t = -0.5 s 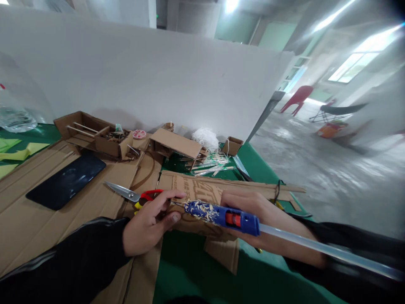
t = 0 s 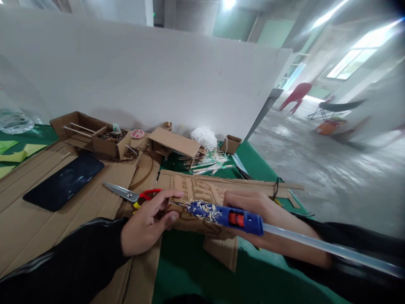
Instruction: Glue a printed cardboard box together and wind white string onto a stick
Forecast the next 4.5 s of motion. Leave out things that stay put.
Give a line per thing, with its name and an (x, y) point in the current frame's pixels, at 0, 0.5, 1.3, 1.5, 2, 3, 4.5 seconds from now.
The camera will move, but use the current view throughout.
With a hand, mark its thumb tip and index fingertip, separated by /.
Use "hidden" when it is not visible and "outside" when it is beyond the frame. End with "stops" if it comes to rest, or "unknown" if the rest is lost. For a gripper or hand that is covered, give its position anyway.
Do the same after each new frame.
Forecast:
blue hot glue gun: (225, 216) (232, 219) (239, 220) (242, 221) (246, 223) (262, 224) (252, 227)
right hand: (224, 221)/(236, 224) (228, 222)/(242, 227) (235, 224)/(249, 229) (238, 225)/(251, 230) (241, 225)/(255, 232) (248, 231)/(244, 224) (244, 230)/(254, 232)

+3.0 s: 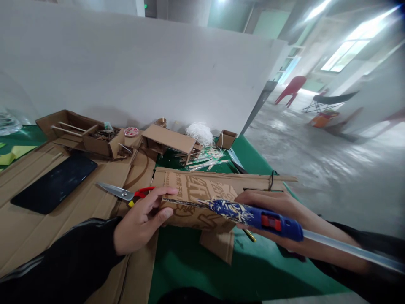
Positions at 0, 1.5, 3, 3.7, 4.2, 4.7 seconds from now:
blue hot glue gun: (254, 217) (246, 220) (256, 221) (264, 225) (271, 227) (276, 228)
right hand: (241, 224)/(238, 217) (237, 223)/(247, 225) (247, 225)/(261, 228) (254, 224)/(271, 232) (263, 226)/(279, 234) (271, 228)/(286, 237)

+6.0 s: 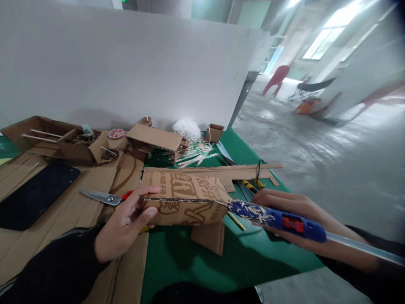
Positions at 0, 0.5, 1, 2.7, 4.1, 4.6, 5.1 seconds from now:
blue hot glue gun: (277, 220) (249, 216) (252, 214) (275, 216) (289, 218) hidden hidden
right hand: (263, 226)/(257, 221) (240, 219)/(241, 218) (245, 218)/(248, 217) (260, 221)/(266, 220) (274, 221)/(273, 217) unknown

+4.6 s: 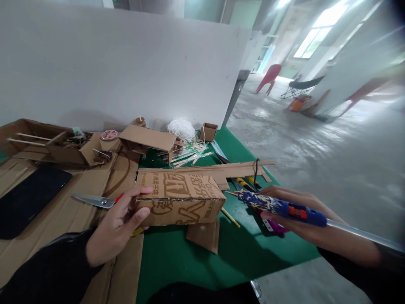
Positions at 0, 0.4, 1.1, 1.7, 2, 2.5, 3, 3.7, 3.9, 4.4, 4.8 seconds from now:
blue hot glue gun: hidden hidden (225, 216) (197, 212) (194, 209) (192, 209) (194, 210) (205, 209) (207, 210) (215, 210) (220, 209)
printed cardboard box: (179, 198) (179, 198) (173, 200) (168, 199) (167, 200) (167, 201) (168, 201) (169, 201) (170, 201) (171, 201) (173, 200)

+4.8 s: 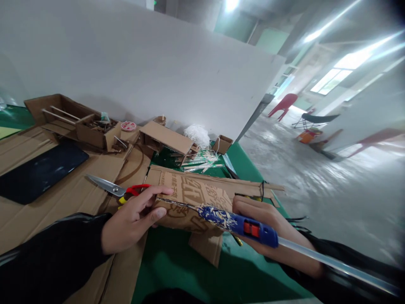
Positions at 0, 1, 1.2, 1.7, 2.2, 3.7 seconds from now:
blue hot glue gun: (238, 224) (257, 231) (260, 232) (272, 236) (288, 242) (257, 232)
right hand: (229, 225)/(243, 229) (243, 231)/(258, 236) (246, 234)/(261, 239) (254, 238)/(268, 244) (267, 242)/(266, 237) (250, 235)/(259, 236)

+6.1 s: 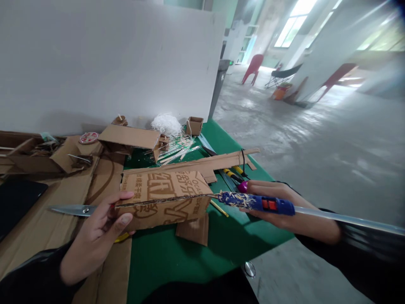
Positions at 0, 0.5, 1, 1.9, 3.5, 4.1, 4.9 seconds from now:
blue hot glue gun: hidden hidden (268, 195) (315, 207) hidden (224, 130) (224, 130)
printed cardboard box: (165, 199) (165, 198) (162, 199) (164, 222) (153, 189) (169, 199) (171, 195)
left hand: (133, 208)/(132, 195) (133, 207)/(131, 194) (130, 201)/(127, 188) (127, 210)/(121, 193) (115, 203)/(117, 190) (135, 215)/(137, 201) (141, 211)/(143, 198)

